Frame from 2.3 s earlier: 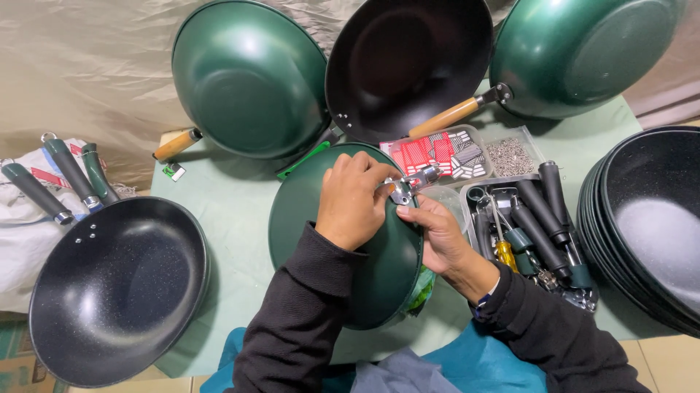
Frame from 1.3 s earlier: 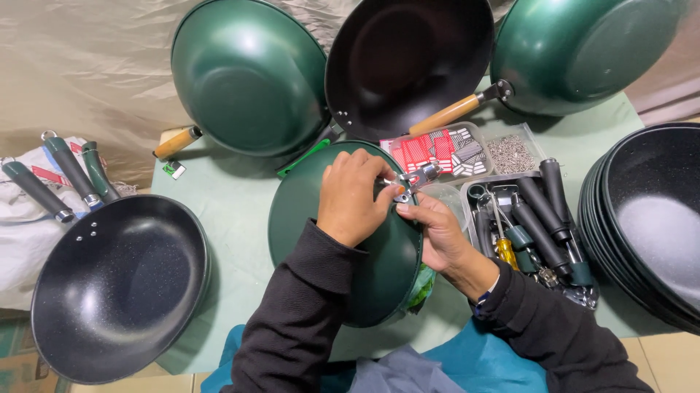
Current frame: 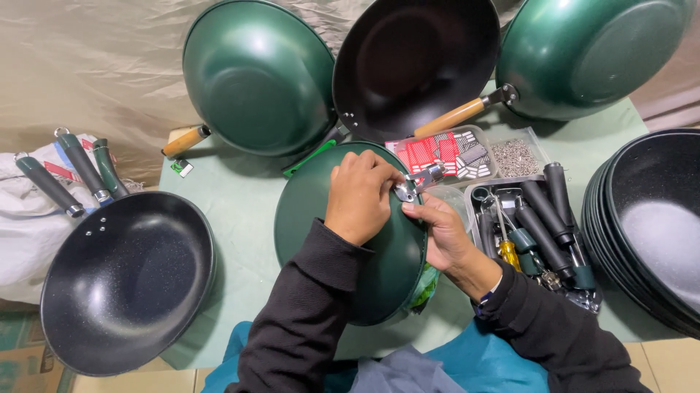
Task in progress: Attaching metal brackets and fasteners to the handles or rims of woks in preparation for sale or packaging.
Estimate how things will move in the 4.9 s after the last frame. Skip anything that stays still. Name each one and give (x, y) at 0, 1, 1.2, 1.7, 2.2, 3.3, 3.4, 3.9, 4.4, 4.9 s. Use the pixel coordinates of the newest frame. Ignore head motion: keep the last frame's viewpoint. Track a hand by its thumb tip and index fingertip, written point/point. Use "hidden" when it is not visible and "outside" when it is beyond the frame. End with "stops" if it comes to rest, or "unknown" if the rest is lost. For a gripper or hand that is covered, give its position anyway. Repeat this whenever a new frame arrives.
green wok with speckled black interior and metal bracket: (351, 233) (348, 242) (349, 242) (349, 241) (348, 241) (321, 237) (310, 238) (311, 234) (317, 232) (317, 231)
left hand: (392, 183)/(396, 183) (398, 192)/(397, 191) (398, 191)/(395, 189) (399, 193)/(393, 190) (398, 191)/(393, 189) (356, 188)/(347, 192) (320, 189)/(317, 197) (259, 252)/(256, 254) (265, 269)/(268, 273) (254, 271)/(255, 274)
right hand: (407, 206)/(410, 205) (404, 208)/(408, 209) (406, 208)/(409, 209) (406, 209)/(410, 209) (405, 208)/(409, 210) (356, 222)/(357, 205) (331, 225)/(331, 205) (270, 285)/(264, 266) (261, 293)/(256, 269) (276, 283)/(273, 272)

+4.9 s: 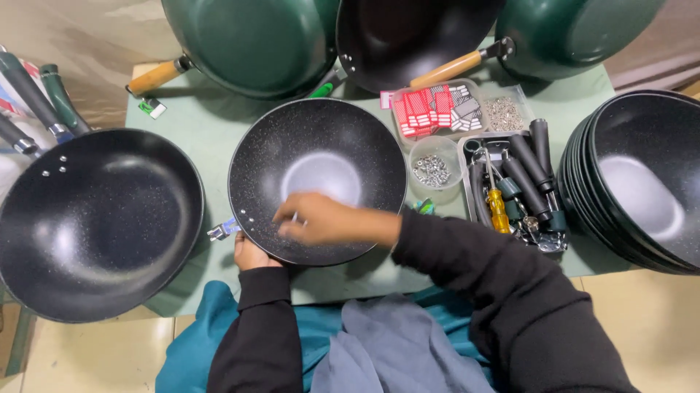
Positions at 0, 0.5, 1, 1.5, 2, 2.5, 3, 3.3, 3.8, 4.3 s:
left hand: (246, 221)/(247, 225) (243, 223)/(250, 214) (242, 227)/(250, 219) (246, 223)/(262, 212) (245, 223)/(252, 212) (231, 218)/(240, 212) (242, 220)/(238, 222) (242, 217)/(237, 213) (241, 219)/(240, 216) (238, 228)/(243, 224)
right hand: (287, 225)/(280, 216) (433, 162)/(433, 160) (430, 169)/(435, 165) (431, 168)/(435, 164) (424, 165)/(425, 165) (423, 167)/(427, 162) (364, 172)/(368, 169) (256, 212)/(260, 210) (242, 221)/(245, 219) (248, 210)/(247, 209)

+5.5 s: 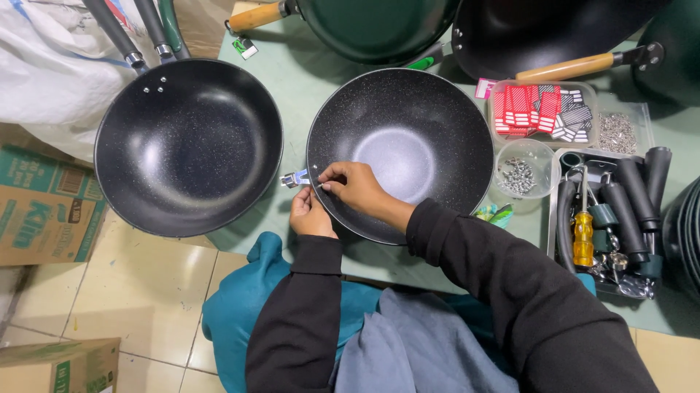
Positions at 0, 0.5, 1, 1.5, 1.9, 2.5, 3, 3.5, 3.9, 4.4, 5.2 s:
right hand: (324, 186)/(322, 182) (324, 187)/(323, 185) (323, 186)/(323, 185) (324, 185)/(323, 186) (325, 184)/(323, 184) (326, 184)/(324, 186) (326, 184)/(324, 185) (325, 184)/(324, 186) (324, 185)/(325, 187) (324, 185)/(324, 186) (333, 227)/(319, 190)

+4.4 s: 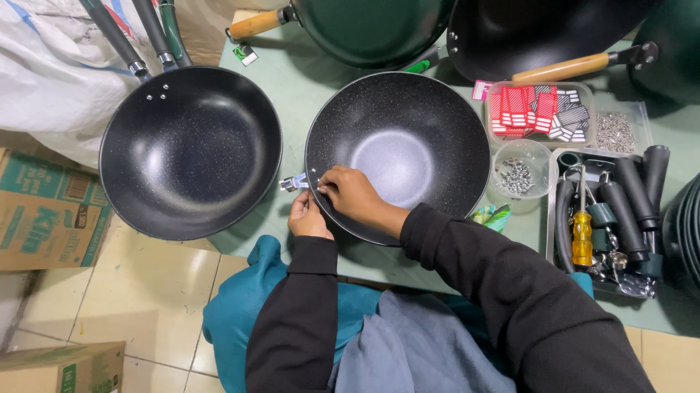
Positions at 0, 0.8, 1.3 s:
right hand: (324, 188)/(324, 188) (333, 228)/(319, 193) (339, 219)/(322, 184)

